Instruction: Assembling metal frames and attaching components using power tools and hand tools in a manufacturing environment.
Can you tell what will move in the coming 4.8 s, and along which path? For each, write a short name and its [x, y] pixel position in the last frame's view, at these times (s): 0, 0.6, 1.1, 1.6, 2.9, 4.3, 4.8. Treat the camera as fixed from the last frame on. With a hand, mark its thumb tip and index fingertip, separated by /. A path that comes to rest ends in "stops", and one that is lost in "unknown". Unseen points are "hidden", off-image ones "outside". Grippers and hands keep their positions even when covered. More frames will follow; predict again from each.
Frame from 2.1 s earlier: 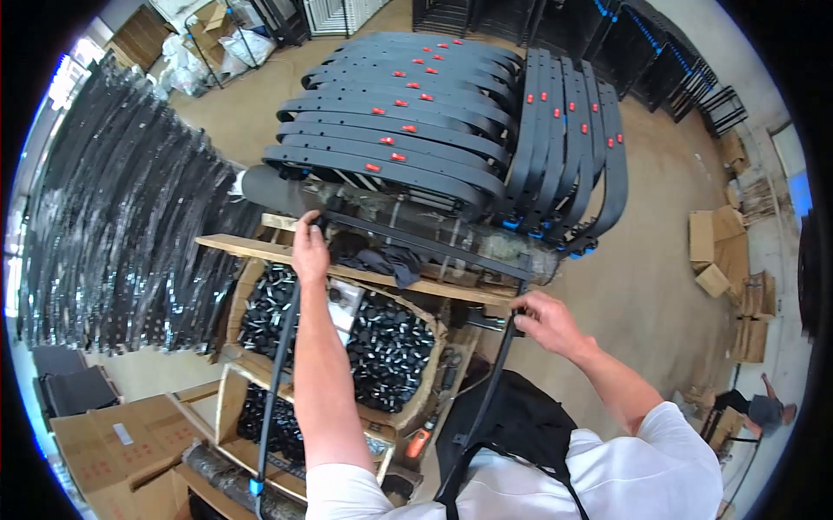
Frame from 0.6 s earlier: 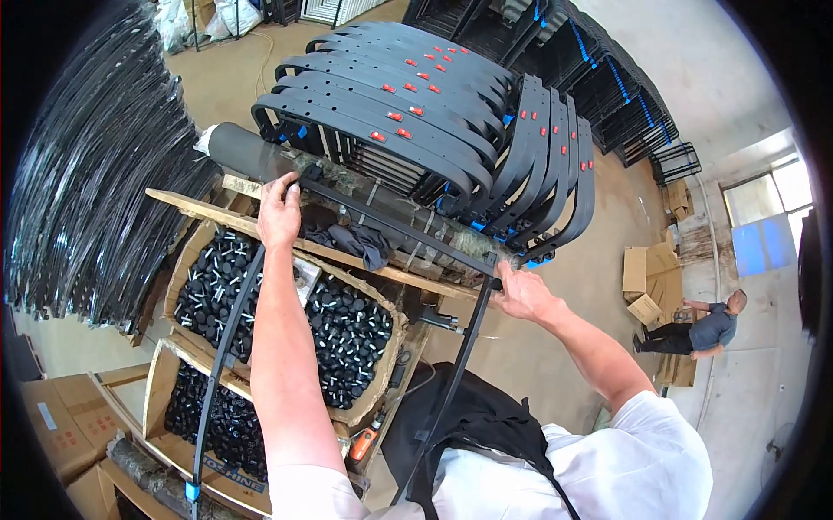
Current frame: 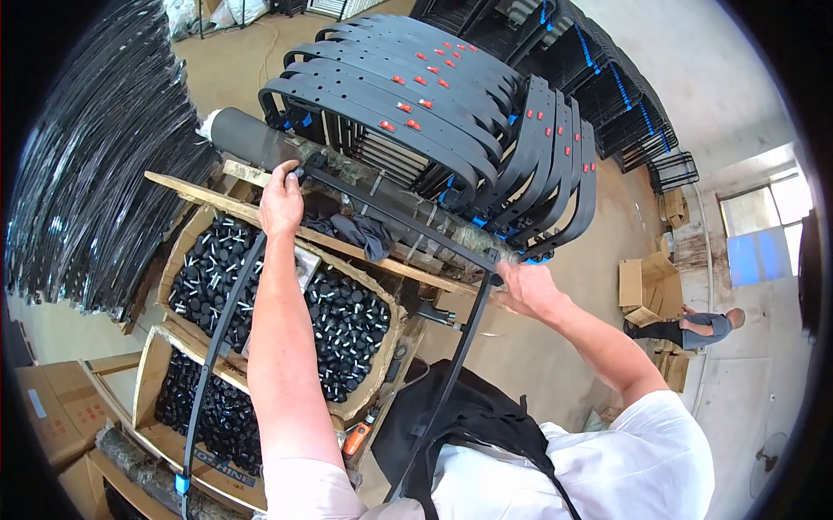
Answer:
left hand: [294, 174]/[292, 163] [299, 176]/[294, 166] [312, 176]/[280, 162] [251, 176]/[223, 173] [252, 189]/[230, 191] [326, 243]/[318, 242] [299, 404]/[296, 403]
right hand: [505, 297]/[511, 278] [507, 284]/[509, 276] [486, 282]/[508, 282] [485, 280]/[506, 284] [481, 279]/[503, 282] [489, 273]/[509, 276] [490, 257]/[509, 256]

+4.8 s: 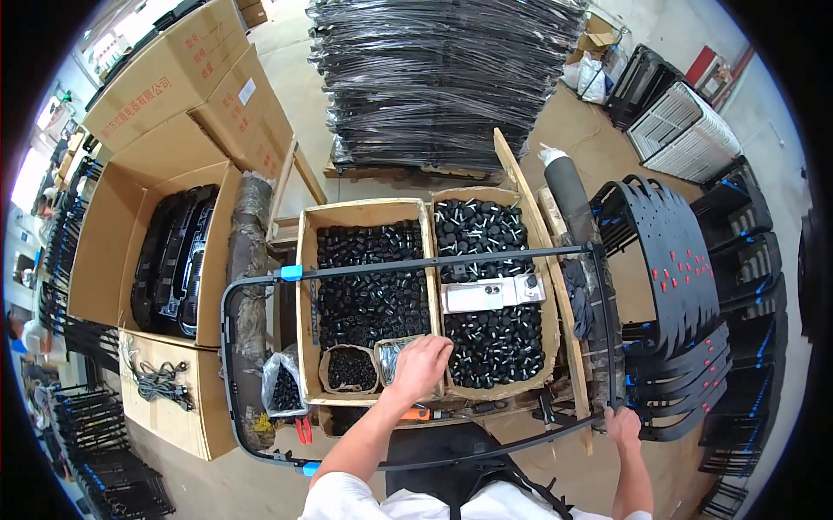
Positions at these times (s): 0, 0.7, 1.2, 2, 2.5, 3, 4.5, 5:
black screw-in foot knob: hidden hidden hidden hidden hidden [489, 374] [416, 481] [441, 461]
left hand: [452, 348]/[450, 345] [470, 275]/[464, 270] [475, 271]/[471, 270] [473, 266]/[469, 265] [488, 308]/[480, 306] [493, 364]/[489, 369] [423, 486]/[411, 471] [446, 468]/[438, 452]
right hand: [612, 406]/[619, 419] [609, 415]/[614, 429] [608, 417]/[614, 429] [605, 413]/[610, 425] [611, 404]/[612, 417] [502, 397]/[509, 371] [414, 246]/[426, 236] [421, 246]/[436, 239]

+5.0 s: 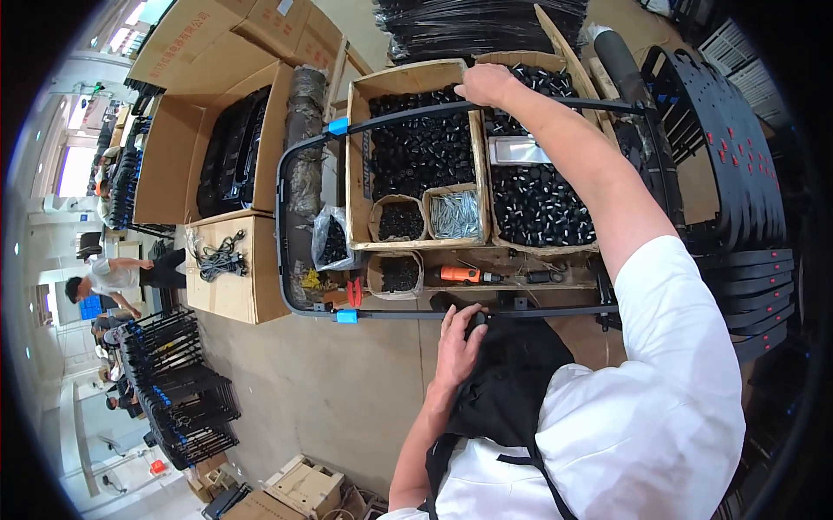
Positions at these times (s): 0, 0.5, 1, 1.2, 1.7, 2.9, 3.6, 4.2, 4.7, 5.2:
left hand: [482, 329]/[476, 309] [492, 331]/[494, 312] [491, 321]/[495, 306] [492, 320]/[498, 307] [489, 312]/[496, 302] [499, 308]/[506, 296] [498, 316]/[507, 293] [512, 303]/[510, 284] [508, 291]/[514, 281] [514, 275]/[507, 261]
right hand: [458, 94]/[475, 92] [449, 91]/[449, 79] [453, 91]/[454, 82] [461, 92]/[458, 83] [464, 91]/[463, 84] [487, 109]/[486, 91] [465, 88]/[477, 84] [489, 100]/[491, 81] [486, 90]/[478, 76] [477, 86]/[475, 75]

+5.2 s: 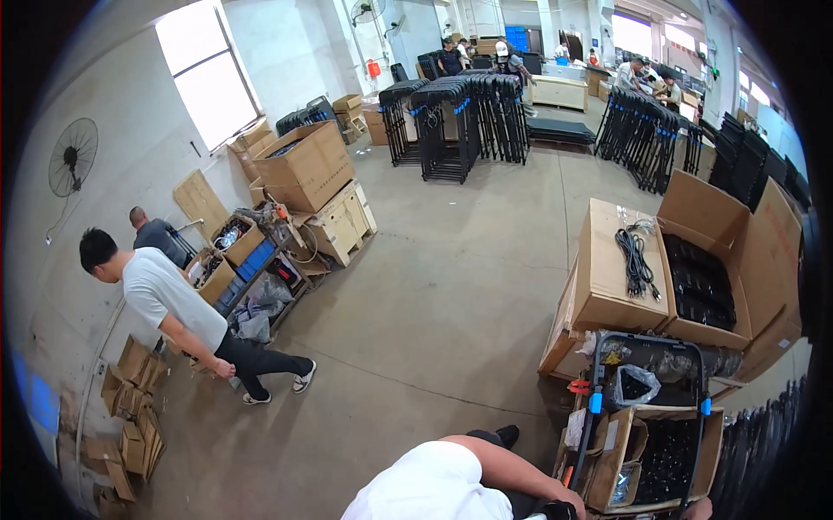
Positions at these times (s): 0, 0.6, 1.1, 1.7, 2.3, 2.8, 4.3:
right hand: [688, 511]/[694, 509] [688, 515]/[691, 513] [688, 517]/[692, 517] [689, 505]/[691, 509] [685, 504]/[692, 508] [688, 503]/[687, 513] outside

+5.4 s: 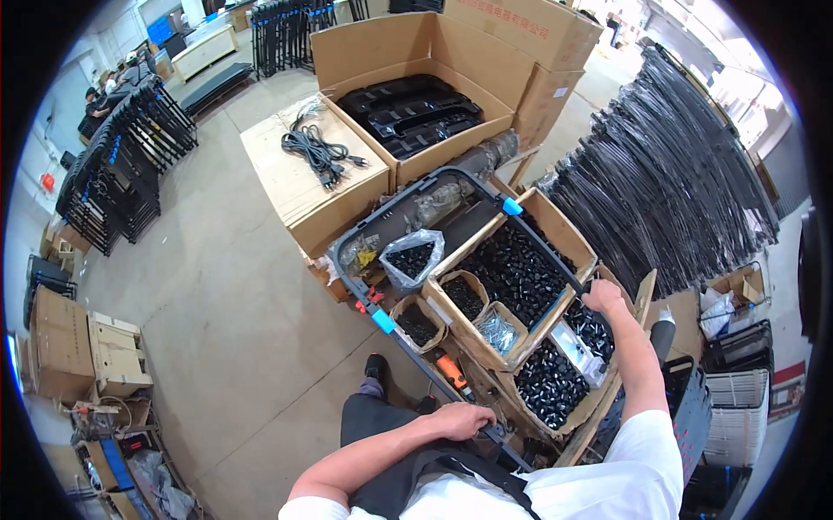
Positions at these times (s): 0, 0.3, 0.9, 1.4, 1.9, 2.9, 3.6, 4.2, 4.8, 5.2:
left hand: [487, 423]/[493, 421] [487, 422]/[492, 421] [495, 424]/[492, 418] [436, 357]/[440, 331] [390, 219]/[381, 204] [398, 228]/[393, 207] [401, 227]/[395, 206] [399, 230]/[392, 209] [403, 231]/[395, 210] [339, 150]/[338, 144]
right hand: [585, 300]/[597, 292] [584, 294]/[592, 283] [577, 288]/[587, 285] [543, 332]/[554, 322] [475, 436]/[490, 422] [489, 465]/[495, 461] [493, 454]/[498, 448] [486, 449]/[490, 450] [491, 447]/[495, 443] [481, 437]/[493, 430]

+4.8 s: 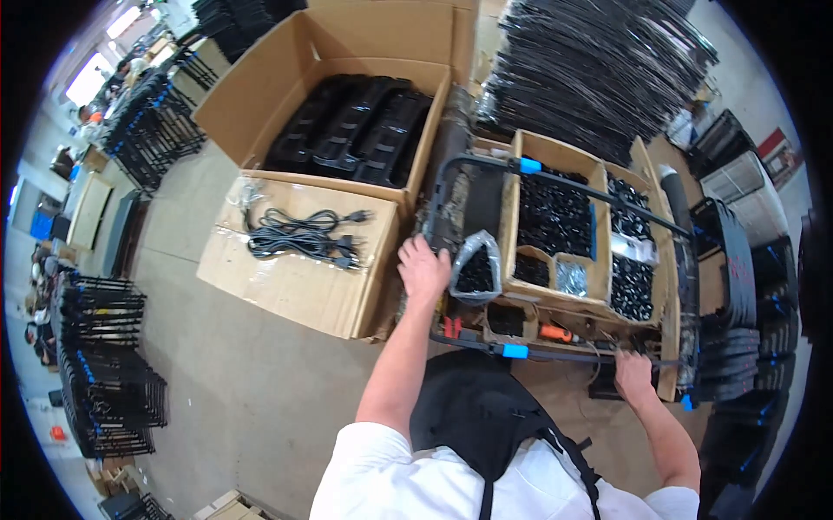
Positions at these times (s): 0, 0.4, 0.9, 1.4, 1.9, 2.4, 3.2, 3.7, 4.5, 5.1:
black power cord: [306, 222] [310, 219] [305, 223] [285, 195] [443, 267] [518, 355] [558, 336] [560, 386] [577, 426] [567, 422]
left hand: [447, 252]/[422, 236] [328, 218]/[320, 211] [304, 216]/[297, 233] [295, 190]/[300, 193] [464, 281]/[469, 294] [527, 379]/[527, 373] [577, 369]/[562, 383] [561, 417]/[548, 415] [611, 410]/[628, 397] [572, 421]/[575, 428]
right hand: [627, 370]/[626, 365] [616, 369]/[622, 358] [615, 365]/[624, 357] [614, 360]/[621, 355] [609, 358]/[617, 358] [567, 323]/[553, 313] [634, 274]/[629, 275] [666, 312]/[658, 308] [598, 458]/[599, 446] [597, 453]/[585, 447]

